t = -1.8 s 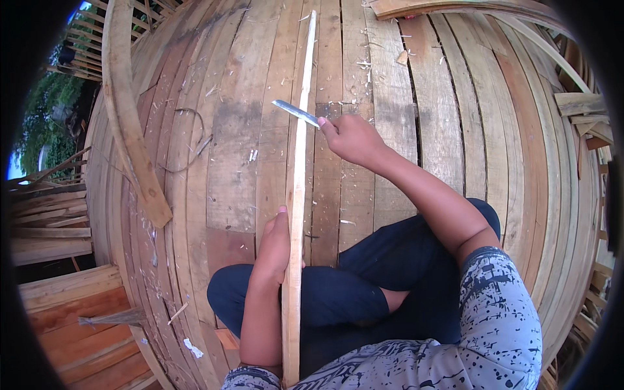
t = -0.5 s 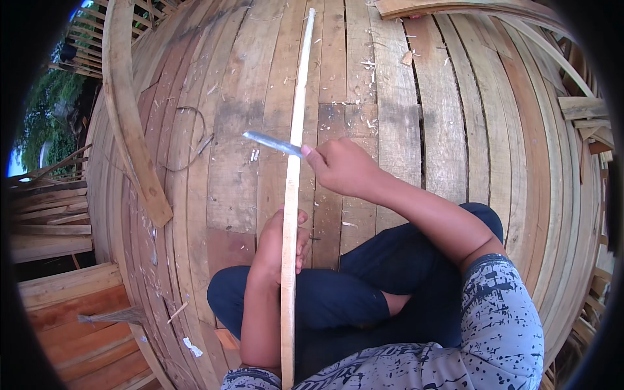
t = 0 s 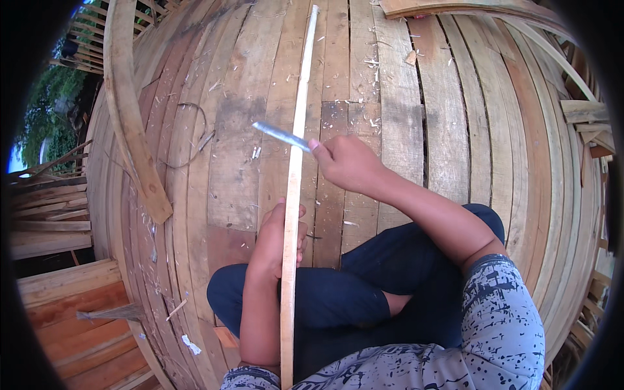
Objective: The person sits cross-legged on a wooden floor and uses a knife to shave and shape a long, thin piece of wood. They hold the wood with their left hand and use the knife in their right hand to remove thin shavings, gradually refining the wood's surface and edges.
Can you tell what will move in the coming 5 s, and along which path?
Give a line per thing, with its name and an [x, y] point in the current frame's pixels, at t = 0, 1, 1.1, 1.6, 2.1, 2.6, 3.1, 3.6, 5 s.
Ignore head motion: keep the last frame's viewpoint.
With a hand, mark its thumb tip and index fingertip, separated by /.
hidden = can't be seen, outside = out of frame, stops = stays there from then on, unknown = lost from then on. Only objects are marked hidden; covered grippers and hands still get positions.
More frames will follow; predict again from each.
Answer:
long thin pale wooden stick: [293, 198] [291, 198] [293, 199] [292, 198] [291, 195] [204, 132] hidden [136, 162] [307, 254]
knife with steel blade: [298, 143] [294, 147] [296, 148] [302, 138] [306, 131] [315, 118] [372, 116] [403, 110] [413, 62]
left hand: [284, 196]/[301, 217] [287, 195]/[299, 212] [287, 197]/[300, 213] [290, 197]/[304, 213] [277, 184]/[296, 202] [193, 137]/[228, 160] unknown
right hand: [314, 141]/[335, 166] [311, 146]/[335, 169] [312, 144]/[337, 167] [312, 147]/[333, 170] [318, 129]/[344, 156] [331, 124]/[357, 158] [338, 225]/[382, 182] [341, 158]/[386, 158] [413, 96]/[418, 85]

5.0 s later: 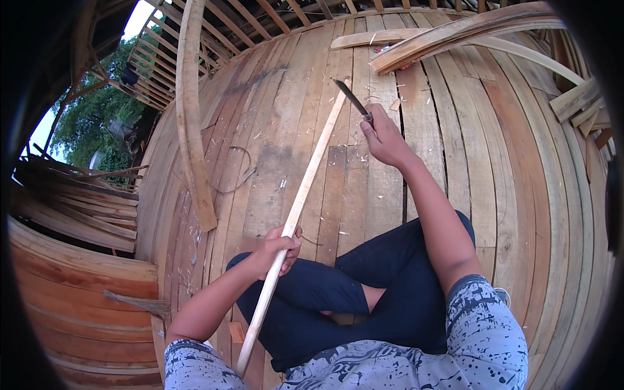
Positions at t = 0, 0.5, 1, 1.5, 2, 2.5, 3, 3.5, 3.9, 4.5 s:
long thin pale wooden stick: [291, 224] [286, 233] [288, 231] [289, 231] [290, 231] [292, 230] [295, 227] [295, 227] [296, 229] [302, 231]
knife with steel blade: [359, 107] [339, 218] [352, 193] [367, 180] [385, 186] [376, 189] [367, 169] [377, 142] [396, 132] [302, 212]
left hand: [297, 243]/[298, 237] [296, 221]/[295, 227] [286, 212]/[301, 223] [284, 211]/[302, 222] [285, 211]/[303, 223] [287, 210]/[305, 222] [288, 208]/[306, 221] [289, 208]/[307, 221] [292, 214]/[306, 223] [302, 217]/[311, 223]
right hand: [361, 129]/[368, 122] [359, 214]/[349, 209] [368, 190]/[365, 186] [384, 175]/[382, 170] [399, 167]/[397, 162] [391, 170]/[390, 166] [384, 166]/[382, 159] [389, 159]/[384, 150] [400, 146]/[403, 142] [314, 211]/[326, 210]

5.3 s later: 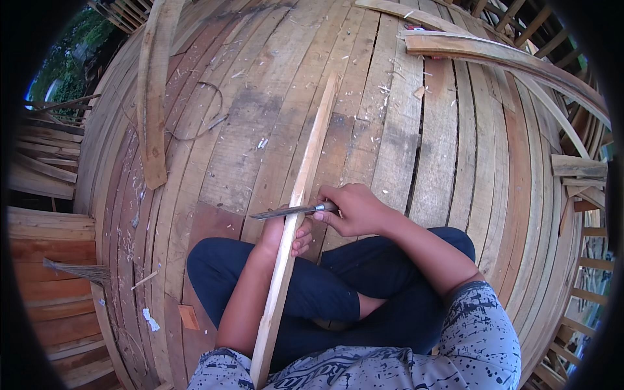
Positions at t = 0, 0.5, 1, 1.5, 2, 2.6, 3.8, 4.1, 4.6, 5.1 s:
long thin pale wooden stick: [292, 222] [294, 226] [295, 228] [307, 230] [301, 226] [299, 226] [301, 214] [297, 220] [292, 218] [312, 219]
knife with steel blade: [296, 210] [300, 212] [297, 221] [336, 155] [299, 210] [302, 189] [327, 141] [298, 196] [304, 174] [345, 136]
left hand: [294, 201]/[309, 214] [298, 201]/[312, 216] [302, 200]/[309, 212] [315, 213]/[323, 225] [308, 209]/[319, 220] [305, 205]/[313, 217] [306, 205]/[316, 213] [303, 207]/[313, 215] [300, 204]/[309, 213] [311, 210]/[321, 220]
right hand: [317, 218]/[330, 211] [315, 200]/[331, 218] [317, 200]/[334, 212] [354, 155]/[362, 173] [326, 186]/[341, 201] [323, 179]/[338, 197] [355, 136]/[362, 154] [331, 164]/[347, 182] [329, 170]/[340, 186] [356, 139]/[362, 156]

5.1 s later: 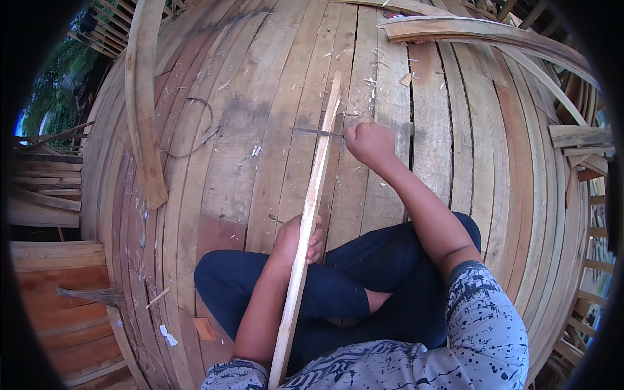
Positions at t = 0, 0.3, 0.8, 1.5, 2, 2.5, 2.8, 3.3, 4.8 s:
knife with steel blade: [331, 135] [323, 145] [309, 146] [317, 139] stops
left hand: [306, 214]/[317, 222] [302, 216]/[312, 223] [300, 219]/[311, 229] [302, 216]/[316, 224] [261, 199]/[269, 202] [257, 209]/[263, 211] [258, 207]/[267, 213] [260, 206]/[272, 211] [284, 211]/[280, 204]
right hand: [341, 137]/[351, 153] [336, 141]/[347, 157] [343, 136]/[354, 153] [311, 155]/[327, 174] [317, 157]/[328, 171] [317, 156]/[333, 169] stops

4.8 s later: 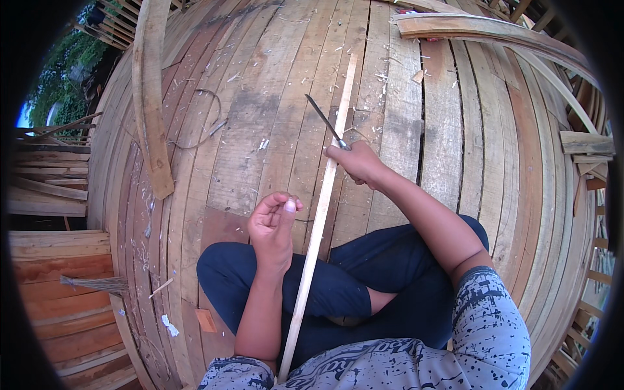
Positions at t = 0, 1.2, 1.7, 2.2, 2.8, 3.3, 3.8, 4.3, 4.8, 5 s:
long thin pale wooden stick: [321, 213] [320, 216] [312, 205] [311, 219] [307, 218] [305, 216] [303, 213] [297, 210] [306, 209] [297, 210]
knife with steel blade: [331, 128] [330, 129] [331, 111] [316, 205] [308, 212] [298, 217] [299, 206] [289, 222] [289, 225] [292, 206]
left hand: [292, 204]/[288, 197] [296, 206]/[298, 205] [305, 197]/[325, 217] [309, 200]/[326, 216] [300, 208]/[319, 219] [294, 208]/[312, 222] [300, 211]/[315, 220] [294, 206]/[311, 218] [300, 211]/[315, 223] [293, 210]/[309, 220]
right hand: [329, 152]/[346, 163] [328, 152]/[343, 165] [328, 134]/[347, 152] [333, 194]/[355, 206] [335, 186]/[355, 202] [325, 196]/[346, 213] [323, 189]/[346, 205] [320, 186]/[339, 202] [322, 185]/[343, 203] [317, 196]/[339, 212]

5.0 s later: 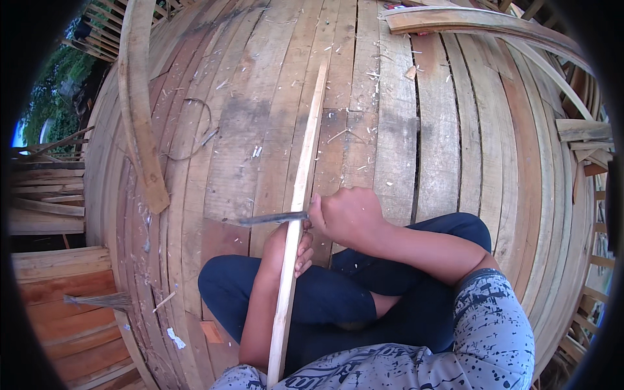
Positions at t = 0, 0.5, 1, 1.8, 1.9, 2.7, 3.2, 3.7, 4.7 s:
long thin pale wooden stick: [295, 219] [288, 215] [291, 213] [298, 214] [299, 211] [289, 213] [292, 213] [304, 221] [282, 257]
knife with steel blade: [290, 216] [286, 229] [282, 228] [304, 161] [288, 196] [285, 212] [297, 195] [355, 104] [387, 161]
left hand: [291, 220]/[308, 229] [286, 218]/[303, 228] [288, 217]/[306, 227] [295, 216]/[310, 223] [298, 218]/[312, 225] [290, 213]/[304, 220] [288, 217]/[303, 223] [300, 223]/[313, 231] [281, 229]/[297, 241]
right hand: [315, 205]/[339, 219] [319, 185]/[337, 202] [314, 185]/[333, 203] [321, 165]/[337, 183] [313, 186]/[333, 203] [316, 176]/[334, 194] [316, 176]/[334, 193] [369, 115]/[377, 133] [403, 219]/[407, 196]

